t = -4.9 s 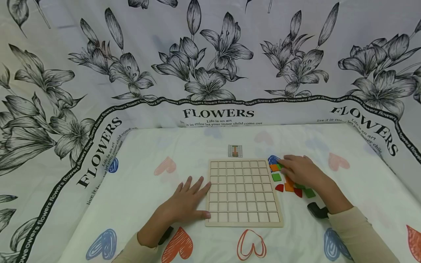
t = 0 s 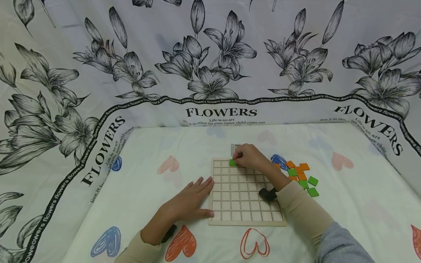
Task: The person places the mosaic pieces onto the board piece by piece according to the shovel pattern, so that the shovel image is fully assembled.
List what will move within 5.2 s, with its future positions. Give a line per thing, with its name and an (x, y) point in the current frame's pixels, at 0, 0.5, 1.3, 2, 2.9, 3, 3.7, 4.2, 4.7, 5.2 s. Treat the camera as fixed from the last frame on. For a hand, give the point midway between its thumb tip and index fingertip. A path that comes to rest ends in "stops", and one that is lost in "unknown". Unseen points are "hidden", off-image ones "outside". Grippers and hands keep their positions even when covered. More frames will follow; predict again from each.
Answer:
green square tile: (279, 176) (279, 176) (279, 176) (279, 177) (278, 170) (278, 169) (270, 161) (261, 157) (252, 156) (243, 159)
right hand: (230, 162) (230, 164) (278, 176) (276, 175) (276, 168) (276, 167) (268, 160) (258, 156) (250, 155) (242, 157)

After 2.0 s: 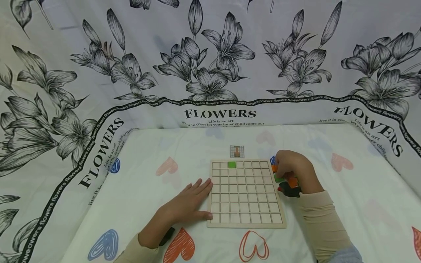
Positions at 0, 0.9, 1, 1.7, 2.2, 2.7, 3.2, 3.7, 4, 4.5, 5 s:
green square tile: (278, 178) (278, 172) (277, 171) (269, 163) (260, 158) (251, 157) (242, 160) (240, 163) stops
right hand: (275, 177) (275, 169) (275, 168) (267, 162) (257, 157) (249, 156) (241, 159) (238, 162) (237, 163) (237, 164) (241, 165)

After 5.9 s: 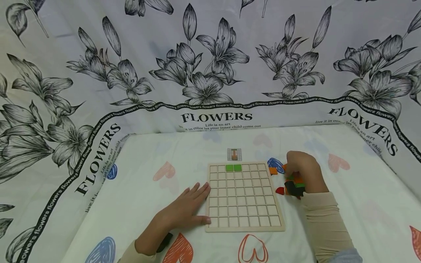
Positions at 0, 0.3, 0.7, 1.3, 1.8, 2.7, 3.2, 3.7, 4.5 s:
green square tile: hidden hidden hidden (289, 177) (285, 177) (275, 172) (266, 169) (252, 168) (245, 167)
right hand: (286, 175) (286, 176) (286, 177) (284, 176) (282, 175) (273, 170) (264, 166) (249, 165) (243, 165)

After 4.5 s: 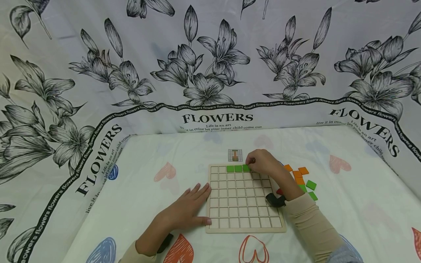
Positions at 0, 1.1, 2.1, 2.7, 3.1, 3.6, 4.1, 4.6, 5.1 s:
orange square tile: hidden hidden (274, 172) (271, 168) (265, 167) (255, 169) (247, 171) (241, 172) (239, 174)
right hand: (244, 166) (254, 168) (271, 170) (267, 166) (261, 165) (253, 167) (244, 169) (237, 171) (236, 173)

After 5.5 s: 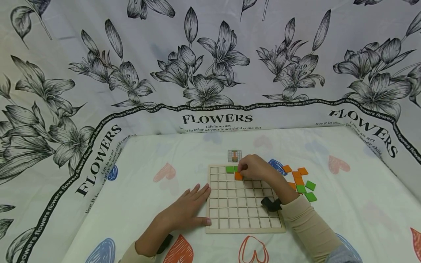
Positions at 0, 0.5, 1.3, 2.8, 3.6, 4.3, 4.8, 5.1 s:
orange square tile: (287, 169) (287, 169) (287, 169) (283, 171) (274, 173) (262, 175) (251, 177) (245, 179)
right hand: (235, 175) (236, 177) (285, 170) (279, 170) (271, 171) (259, 173) (248, 177) (243, 178)

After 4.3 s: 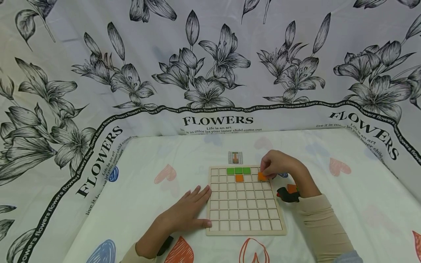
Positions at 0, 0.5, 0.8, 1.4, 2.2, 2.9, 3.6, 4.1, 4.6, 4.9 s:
orange square tile: (262, 177) (251, 179) (246, 181) (240, 183) stops
right hand: (259, 175) (248, 178) (244, 179) (236, 181) (236, 184) (242, 179) unknown

